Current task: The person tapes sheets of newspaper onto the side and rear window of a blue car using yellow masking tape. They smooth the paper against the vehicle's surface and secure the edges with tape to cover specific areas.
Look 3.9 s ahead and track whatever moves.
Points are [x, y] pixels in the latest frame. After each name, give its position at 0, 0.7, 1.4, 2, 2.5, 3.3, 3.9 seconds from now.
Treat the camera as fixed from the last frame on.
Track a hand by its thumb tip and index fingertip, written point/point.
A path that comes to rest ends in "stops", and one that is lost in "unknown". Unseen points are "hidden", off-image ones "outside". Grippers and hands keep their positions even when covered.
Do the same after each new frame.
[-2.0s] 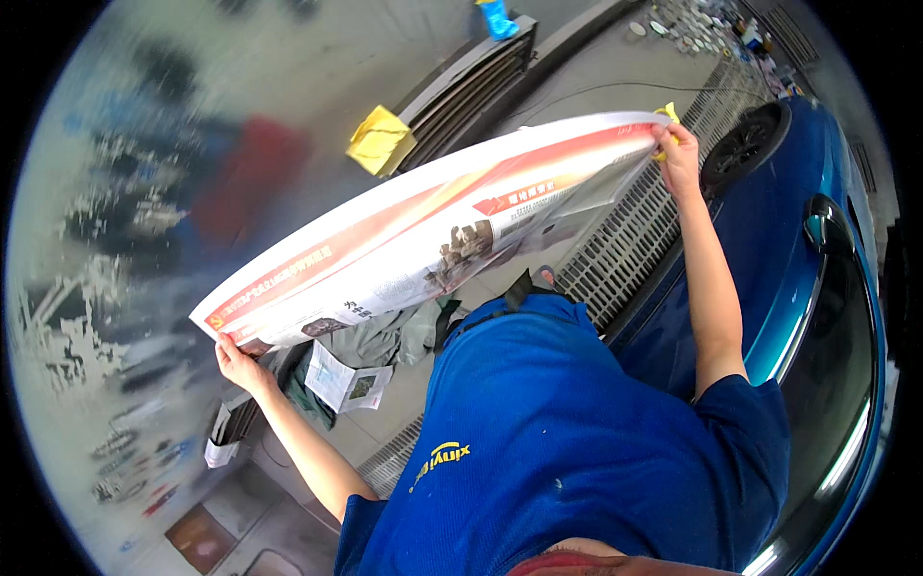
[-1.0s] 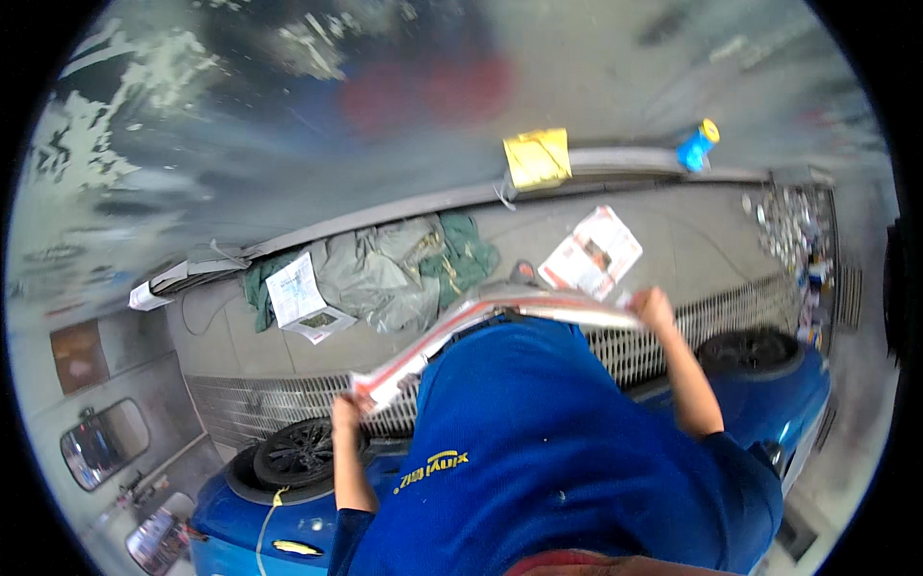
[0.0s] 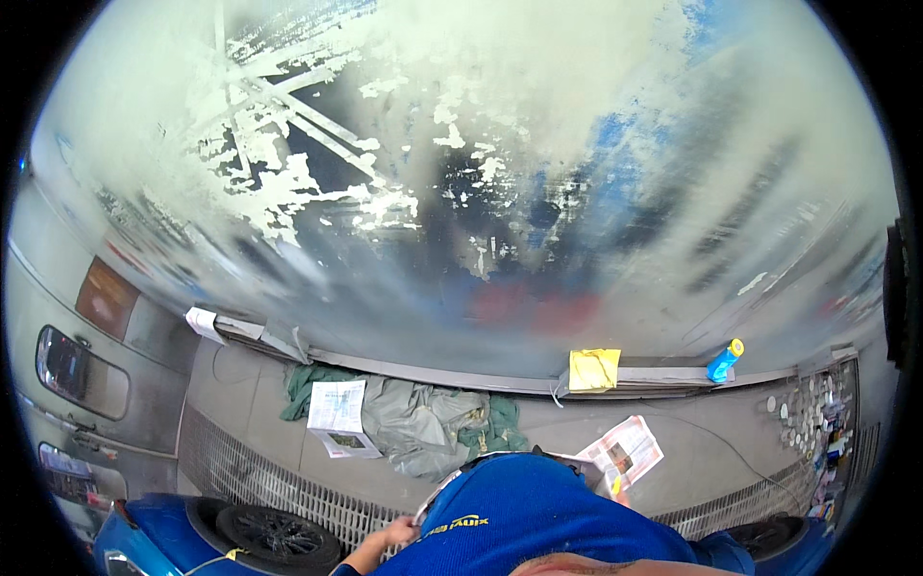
large printed newspaper sheet: [498, 454] [477, 187] [507, 170] [475, 158] [454, 181] [452, 170] [446, 166]
yellow masking tape roll: [617, 487] [785, 198] [758, 134] [595, 64] [585, 48] [675, 35] [692, 24]
left hand: [418, 523]/[417, 522] [322, 147]/[277, 96] [498, 110]/[462, 30] [231, 93]/[191, 101] [533, 62]/[527, 33] [247, 83]/[257, 86] [179, 127]/[186, 131]
right hand: [605, 487]/[614, 477] [761, 177]/[754, 175] [679, 188]/[677, 182] [611, 119]/[599, 106] [599, 111]/[568, 72] [688, 76]/[689, 70] [715, 74]/[703, 55]

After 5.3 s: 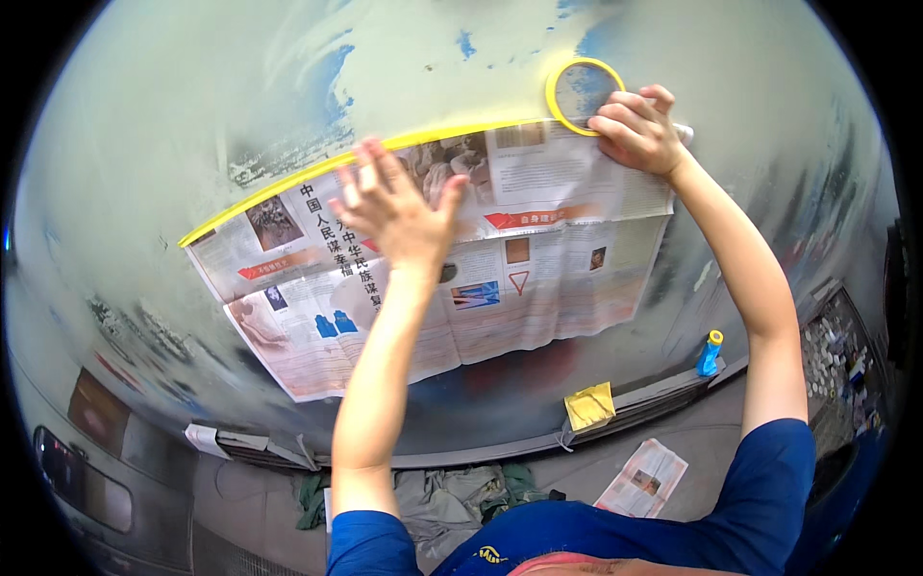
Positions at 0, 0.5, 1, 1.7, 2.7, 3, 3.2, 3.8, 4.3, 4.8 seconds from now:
large printed newspaper sheet: [447, 259] [469, 252] [494, 241] [486, 236] [468, 447] [360, 472] [385, 508] outside [503, 566] [525, 569]
yellow masking tape roll: [586, 96] [716, 117] [726, 119] [748, 140] [531, 563] [449, 572] [429, 554] outside outside outside
left hand: [464, 178]/[372, 140] [540, 167]/[463, 121] [641, 167]/[596, 106] [691, 177]/[668, 111] [294, 350]/[302, 328] [317, 516]/[315, 505] [424, 557]/[416, 545] [543, 540]/[543, 544] [595, 524]/[602, 526] [599, 560]/[601, 562]
right hand: [599, 127]/[593, 123] [712, 147]/[721, 136] [691, 125]/[700, 117] [714, 137]/[728, 117] outside/[603, 564] outside [502, 549]/[501, 539] outside outside outside

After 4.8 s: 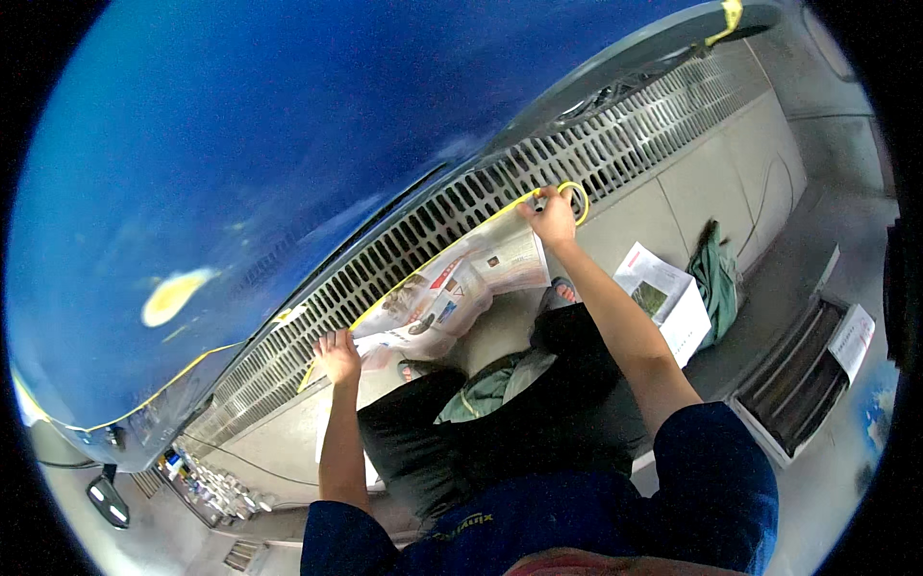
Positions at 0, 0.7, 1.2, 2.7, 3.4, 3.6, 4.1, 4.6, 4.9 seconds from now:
large printed newspaper sheet: [440, 295] [439, 267] [388, 289] [374, 271] [372, 265] [372, 263] [371, 263] [374, 256] [378, 254]
yellow masking tape roll: [570, 203] [588, 146] [519, 222] [482, 181] [503, 191] [507, 193] [499, 197] [497, 184] [491, 182]
left hand: [349, 335]/[346, 331] [385, 298]/[390, 284] [423, 313]/[421, 304] [290, 313]/[281, 313] [283, 310]/[277, 311] [283, 308]/[278, 308] [284, 308]/[281, 311] [303, 303]/[288, 302] [317, 290]/[300, 291]
right hand: [518, 208]/[538, 196] [544, 194]/[560, 148] [508, 251]/[475, 211] [472, 194]/[475, 188] [475, 184]/[476, 178] [476, 183]/[478, 176] [469, 187]/[470, 180] [468, 178]/[467, 174] [468, 180]/[462, 177]

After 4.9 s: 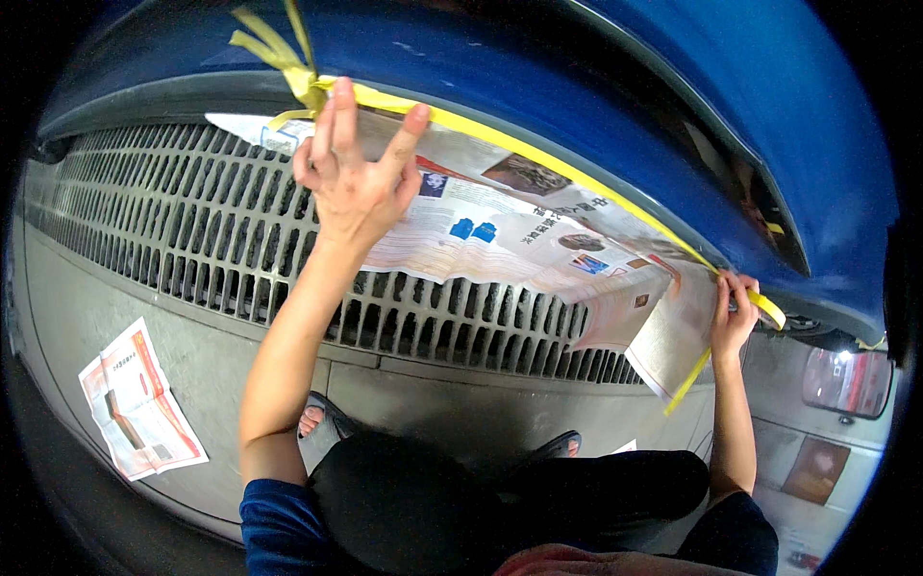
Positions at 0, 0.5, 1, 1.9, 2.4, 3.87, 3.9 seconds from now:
large printed newspaper sheet: [548, 230] [571, 245] [629, 262] [642, 266] [638, 252] [580, 240] [580, 240]
yellow masking tape roll: [764, 308] [764, 289] [776, 331] [763, 323] [755, 326] [683, 340] [681, 339]
left hand: [401, 152]/[427, 104] [462, 181]/[485, 124] [490, 194]/[542, 156] [621, 254]/[675, 232] [679, 284]/[721, 265] [425, 314]/[473, 295] [424, 316]/[470, 296]
right hand: [726, 281]/[726, 273] [713, 273]/[723, 270] [742, 310]/[742, 306] [733, 287]/[736, 294] [730, 288]/[735, 298] [631, 335]/[641, 333] [628, 339]/[638, 337]

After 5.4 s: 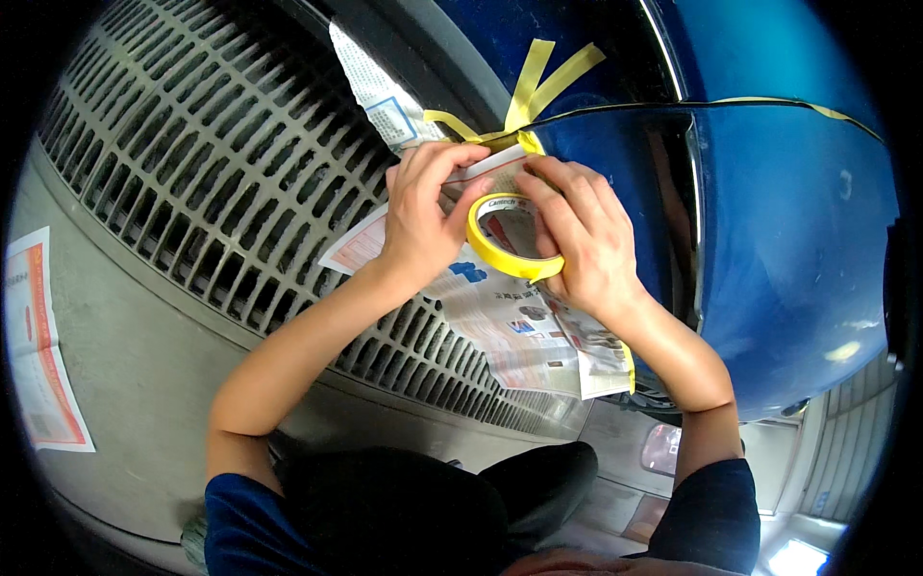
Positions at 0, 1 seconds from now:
large printed newspaper sheet: [512, 302] [504, 322]
yellow masking tape roll: [515, 236] [508, 294]
left hand: [483, 187]/[479, 156] [468, 236]/[476, 160]
right hand: [539, 230]/[530, 176] [522, 274]/[502, 260]

